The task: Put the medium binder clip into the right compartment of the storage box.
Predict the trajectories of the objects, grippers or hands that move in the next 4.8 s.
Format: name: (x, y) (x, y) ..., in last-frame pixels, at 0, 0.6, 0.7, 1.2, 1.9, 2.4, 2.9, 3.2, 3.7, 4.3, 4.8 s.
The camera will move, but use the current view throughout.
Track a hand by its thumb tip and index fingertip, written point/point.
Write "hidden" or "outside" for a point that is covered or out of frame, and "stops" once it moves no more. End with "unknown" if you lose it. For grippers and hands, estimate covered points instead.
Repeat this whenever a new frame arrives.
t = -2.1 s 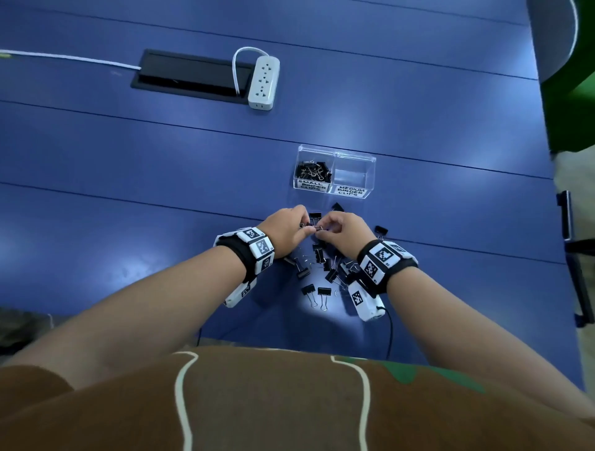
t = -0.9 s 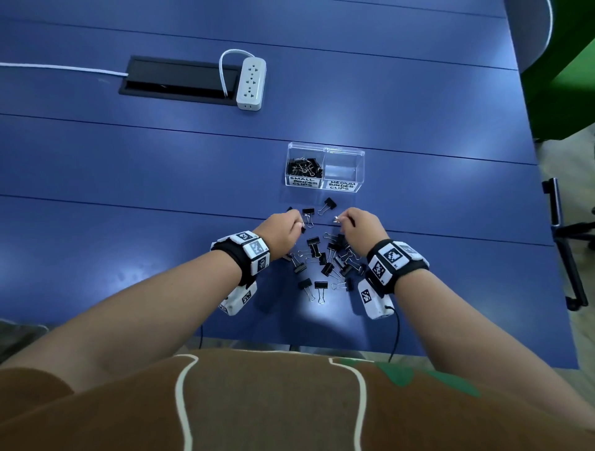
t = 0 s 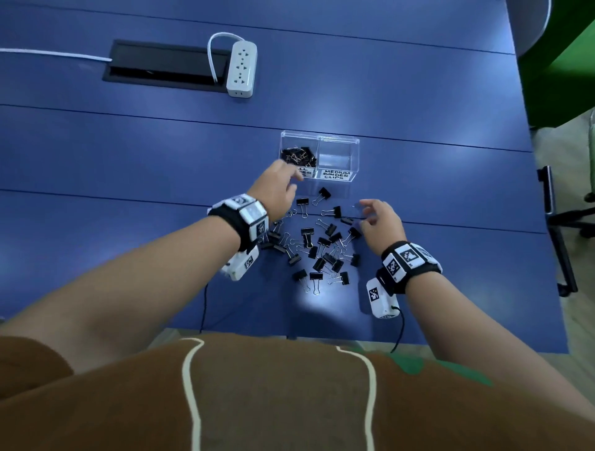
left hand: (292, 184)/(299, 181) (296, 249)/(308, 238) (288, 243)/(295, 241) (253, 240)/(260, 223) (267, 248)/(281, 234) (285, 249)/(277, 241) (279, 240)/(285, 235) (269, 222)/(278, 222) (313, 167)/(320, 165) (329, 188)/(338, 177) (328, 234)/(331, 219)
right hand: (366, 222)/(359, 206) (380, 242)/(357, 240) (369, 253)/(352, 260) (340, 269)/(335, 267) (341, 252)/(331, 241) (324, 257)/(321, 251) (333, 222)/(331, 222) (352, 151)/(346, 154) (359, 172)/(353, 172) (352, 222)/(351, 221) (354, 233)/(356, 221)

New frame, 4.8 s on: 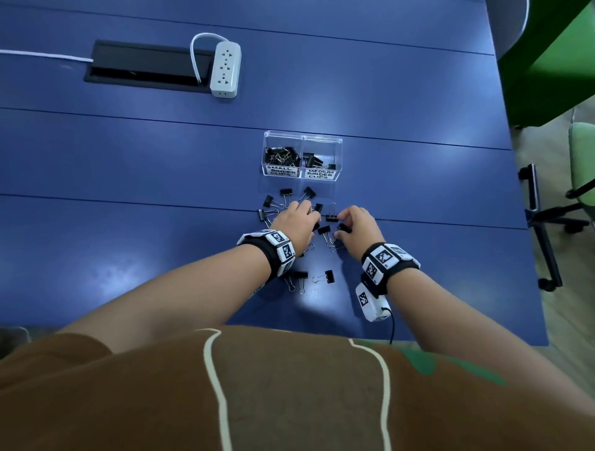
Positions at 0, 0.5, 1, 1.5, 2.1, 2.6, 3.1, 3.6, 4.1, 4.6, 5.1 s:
black binder clip: (309, 193) (309, 193) (309, 193) (309, 193) (309, 193) (309, 193) (309, 193) (309, 193) (309, 193) (315, 204) (340, 168)
left hand: (313, 233)/(316, 218) (321, 233)/(330, 219) (309, 235)/(319, 227) (311, 206)/(307, 198) (322, 154)/(324, 144) (303, 216)/(294, 208) (281, 196)/(283, 181) (282, 204)/(285, 192) (288, 204)/(287, 194) (308, 155)/(304, 151) (307, 157)/(313, 150)
right hand: (339, 232)/(340, 220) (348, 251)/(343, 236) (344, 237)/(339, 230) (328, 158)/(325, 148) (334, 221)/(331, 215) (333, 214)/(330, 213) (313, 214)/(315, 200) (308, 216)/(309, 204) (321, 154)/(325, 145) (318, 207)/(314, 200) (338, 170)/(338, 168)

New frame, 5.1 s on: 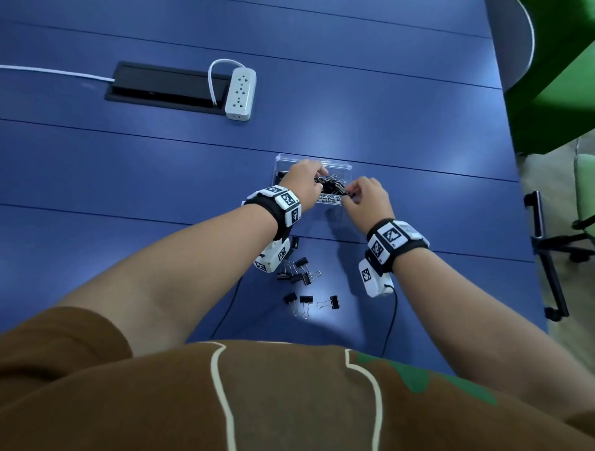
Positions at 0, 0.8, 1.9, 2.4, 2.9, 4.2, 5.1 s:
black binder clip: hidden (277, 225) (277, 225) (277, 225) (277, 225) (296, 229) hidden
black binder clip: hidden hidden hidden hidden (312, 274) (312, 274) (341, 276)
left hand: (317, 183)/(323, 176) (274, 257)/(273, 247) (263, 252)/(269, 236) (261, 251)/(259, 235) (257, 252)/(257, 244) (288, 234)/(299, 229) (278, 288)/(281, 276)
right hand: (347, 197)/(348, 195) (303, 249)/(295, 241) (289, 266)/(290, 260) (302, 245)/(302, 240) (305, 193)/(301, 189) (329, 198)/(322, 196) (345, 280)/(347, 276)

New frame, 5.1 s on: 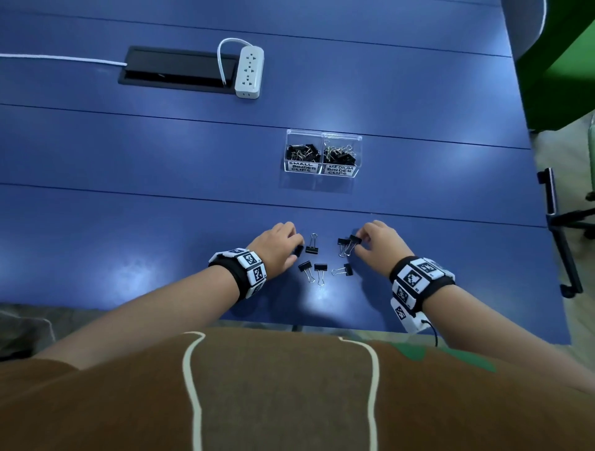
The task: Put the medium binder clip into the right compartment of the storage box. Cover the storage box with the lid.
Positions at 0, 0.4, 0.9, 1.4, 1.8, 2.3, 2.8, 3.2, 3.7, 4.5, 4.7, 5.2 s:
black binder clip: (305, 268) (308, 270) (308, 269) (297, 245) (330, 160) (345, 156) hidden hidden hidden hidden hidden hidden
black binder clip: (321, 270) (321, 270) (321, 270) (321, 270) (321, 270) (321, 270) (321, 270) (321, 270) (329, 263) (351, 147) hidden hidden
black binder clip: (347, 270) (347, 270) (336, 262) (322, 244) (340, 240) (371, 154) (349, 155) hidden hidden hidden hidden hidden
black binder clip: (298, 250) (308, 261) (302, 253) (296, 244) (330, 160) hidden hidden hidden hidden hidden hidden hidden
black binder clip: (311, 248) (311, 248) (311, 248) (308, 249) (311, 248) (311, 248) (314, 247) (309, 250) (321, 194) (329, 145) hidden hidden
black binder clip: (343, 244) (343, 244) (338, 243) (320, 236) (339, 224) (339, 224) (339, 224) (338, 232) (328, 254) (352, 142) hidden hidden
black binder clip: (354, 242) (347, 264) (334, 255) (322, 242) (341, 238) (372, 151) (350, 152) hidden hidden hidden hidden hidden
left hand: (293, 256)/(296, 246) (302, 268)/(307, 258) (304, 274)/(306, 262) (299, 249)/(296, 241) (337, 165)/(330, 156) (341, 160)/(345, 146) (313, 241)/(318, 228) (304, 249)/(309, 246) (322, 195)/(323, 189) (323, 144)/(330, 138) (291, 129)/(293, 124) (292, 124)/(289, 121)
right hand: (358, 246)/(361, 243) (354, 270)/(351, 261) (344, 258)/(339, 254) (334, 245)/(320, 234) (345, 246)/(342, 234) (372, 160)/(375, 150) (353, 163)/(347, 156) (340, 238)/(334, 231) (333, 262)/(328, 259) (353, 148)/(352, 143) (347, 151)/(343, 150) (356, 128)/(356, 155)

